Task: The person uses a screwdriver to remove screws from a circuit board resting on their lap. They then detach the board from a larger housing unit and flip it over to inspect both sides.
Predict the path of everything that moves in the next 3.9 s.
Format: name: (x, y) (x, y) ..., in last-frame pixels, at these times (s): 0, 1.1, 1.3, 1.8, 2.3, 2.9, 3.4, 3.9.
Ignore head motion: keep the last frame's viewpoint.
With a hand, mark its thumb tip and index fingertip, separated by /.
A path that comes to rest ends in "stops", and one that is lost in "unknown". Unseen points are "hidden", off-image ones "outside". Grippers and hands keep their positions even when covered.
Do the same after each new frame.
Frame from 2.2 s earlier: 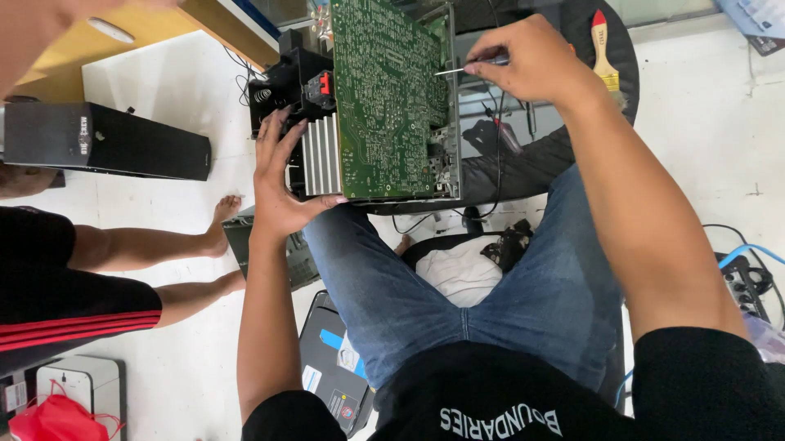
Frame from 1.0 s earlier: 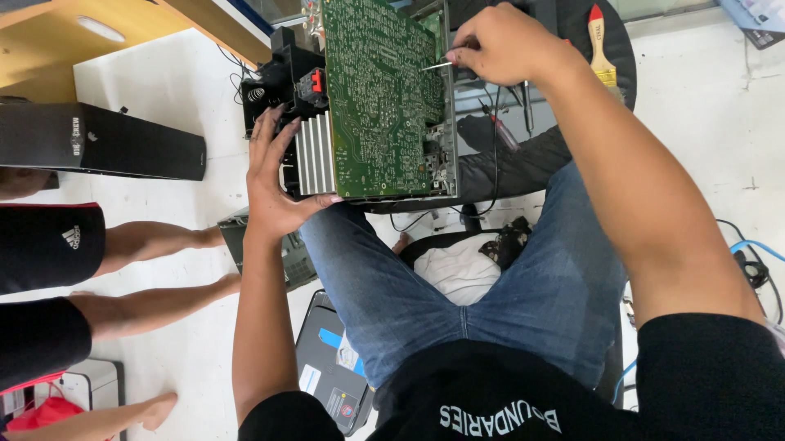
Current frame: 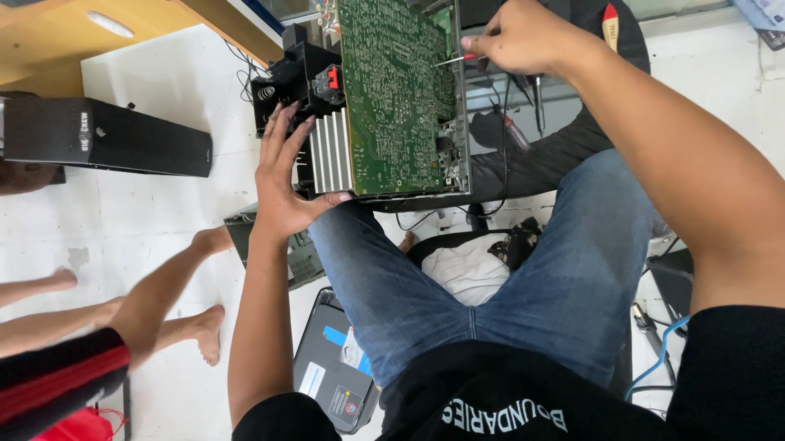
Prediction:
right hand: (465, 42)/(487, 63) (463, 52)/(498, 63) (466, 54)/(478, 40) (469, 41)/(488, 54) (484, 17)/(531, 61) (479, 37)/(498, 53) (480, 27)/(498, 53) (481, 41)/(499, 57)

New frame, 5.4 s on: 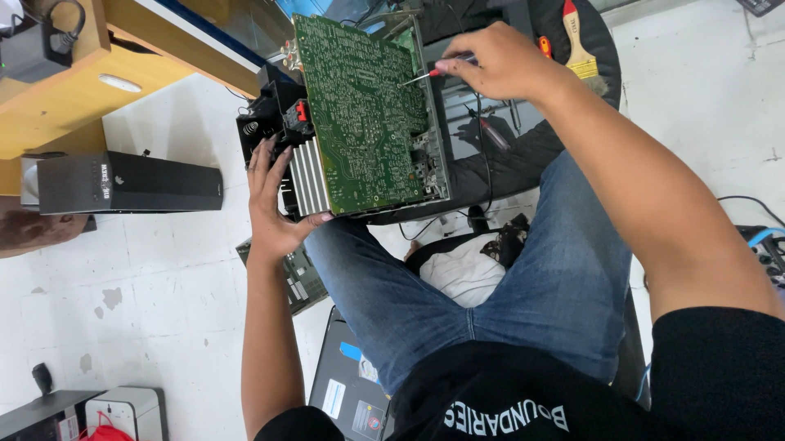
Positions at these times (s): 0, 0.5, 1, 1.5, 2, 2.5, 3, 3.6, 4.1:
screwdriver with purple handle and red collar: (443, 69) (437, 66) (460, 77) (480, 87) (497, 95) (498, 99) (461, 35) (394, 75) (391, 75)
right hand: (440, 66)/(444, 67) (440, 75)/(435, 49) (450, 79)/(402, 80) (413, 90)/(407, 79) (491, 102)/(491, 100) (498, 105)/(500, 96) (465, 40)/(450, 29) (398, 72)/(381, 71) (395, 74)/(378, 72)

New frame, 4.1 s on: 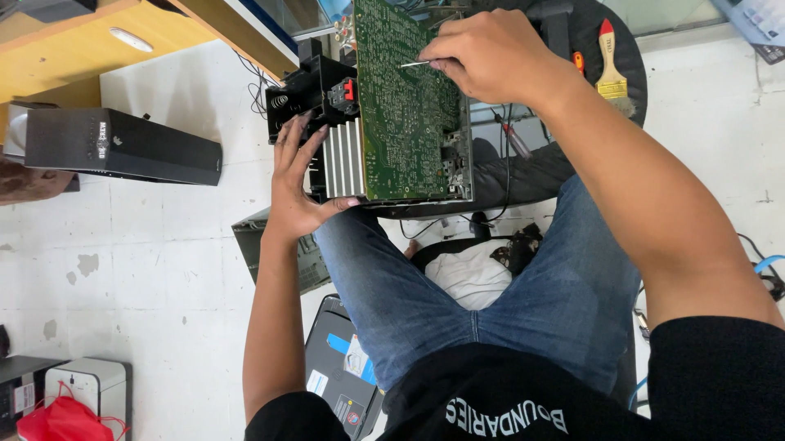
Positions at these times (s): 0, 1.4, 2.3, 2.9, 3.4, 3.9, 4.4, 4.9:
screwdriver with purple handle and red collar: (438, 61) (446, 49) (444, 47) (447, 53) (443, 49) (446, 49) (455, 45) (454, 42)
right hand: (443, 61)/(424, 56) (440, 61)/(452, 55) (445, 55)/(447, 45) (443, 62)/(445, 52) (439, 43)/(449, 48) (438, 56)/(461, 38) (446, 58)/(447, 34) (446, 55)/(456, 35)

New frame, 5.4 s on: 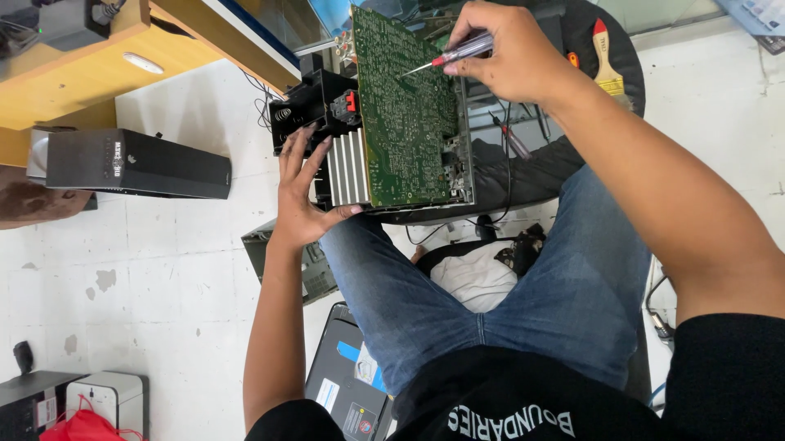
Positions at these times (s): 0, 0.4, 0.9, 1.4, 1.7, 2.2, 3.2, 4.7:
green circuit board with silver heatsink: (400, 110) (400, 109) (404, 113) (407, 116) (413, 123) (406, 127) (404, 132) (473, 144)
black plastic housing chassis: (313, 111) (312, 111) (315, 110) (317, 115) (326, 129) (324, 136) (330, 143) (393, 143)
screwdriver with purple handle and red collar: (450, 55) (450, 55) (452, 57) (455, 66) (442, 82) (435, 81) (441, 83) hidden
left hand: (361, 208)/(327, 141) (360, 206)/(327, 141) (363, 206)/(331, 140) (367, 209)/(335, 144) (375, 215)/(343, 151) (372, 217)/(340, 153) (376, 221)/(346, 160) (442, 219)/(425, 153)
right hand: (446, 70)/(455, 52) (445, 66)/(453, 51) (453, 64)/(452, 52) (461, 76)/(456, 53) (440, 85)/(445, 72) (435, 84)/(449, 84) (442, 86)/(443, 79) (531, 104)/(532, 107)

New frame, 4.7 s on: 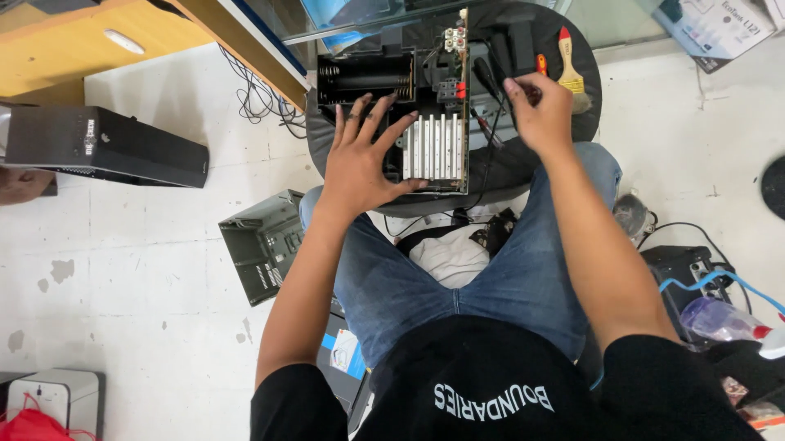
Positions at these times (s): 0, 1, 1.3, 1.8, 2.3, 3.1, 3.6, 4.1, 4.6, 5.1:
green circuit board with silver heatsink: (456, 108) (475, 106) (475, 104) (452, 101) (408, 100) (386, 93) (379, 105) (368, 105) (357, 102) (357, 98)
black plastic housing chassis: (383, 104) (395, 104) (390, 110) (373, 125) (341, 132) (302, 113) (286, 119) (272, 118) (265, 119) (263, 118)
left hand: (426, 181)/(413, 114) (386, 186)/(376, 87) (382, 194)/(367, 96) (371, 200)/(346, 119) (356, 205)/(315, 133) (378, 181)/(340, 122) (378, 182)/(336, 125) (371, 181)/(321, 120) (374, 186)/(311, 129) (375, 176)/(310, 118)
right hand: (507, 82)/(508, 86) (484, 106)/(494, 91) (489, 106)/(483, 117) (472, 103)/(466, 96) (406, 156)/(411, 118) (393, 136)/(382, 117) (432, 112)/(431, 117) (430, 112)/(431, 102) stops

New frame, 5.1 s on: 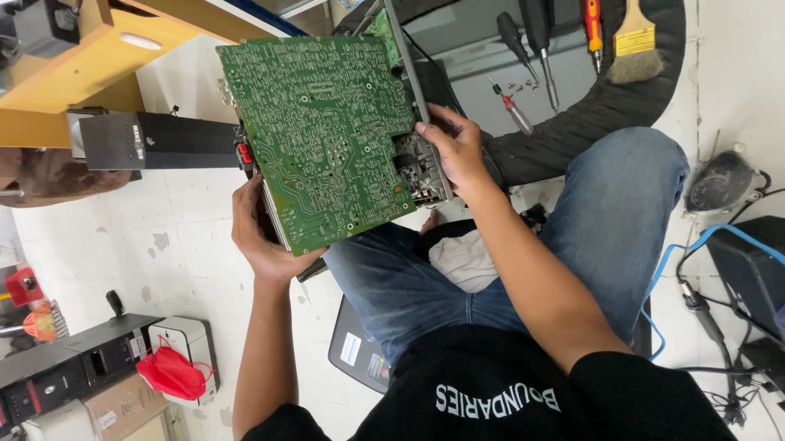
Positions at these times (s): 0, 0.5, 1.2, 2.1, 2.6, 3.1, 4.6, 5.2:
green circuit board with silver heatsink: (321, 137) (346, 118) (401, 113) (422, 104) (439, 91) (449, 93) (444, 96) (441, 96)
black plastic housing chassis: (243, 153) (262, 139) (325, 148) (344, 142) stops
left hand: (338, 243)/(263, 185) (363, 211)/(285, 157) (417, 210)/(347, 163) (437, 183)/(420, 150) (460, 217)/(425, 150) outside (422, 16)/(425, 22) outside/(425, 19)
right hand: (415, 124)/(421, 105) (430, 116)/(432, 104) (455, 108)/(452, 107) (438, 67)/(433, 54) (495, 57)/(493, 47) (460, 65)/(472, 38) (458, 62)/(457, 66) (457, 66)/(456, 75)

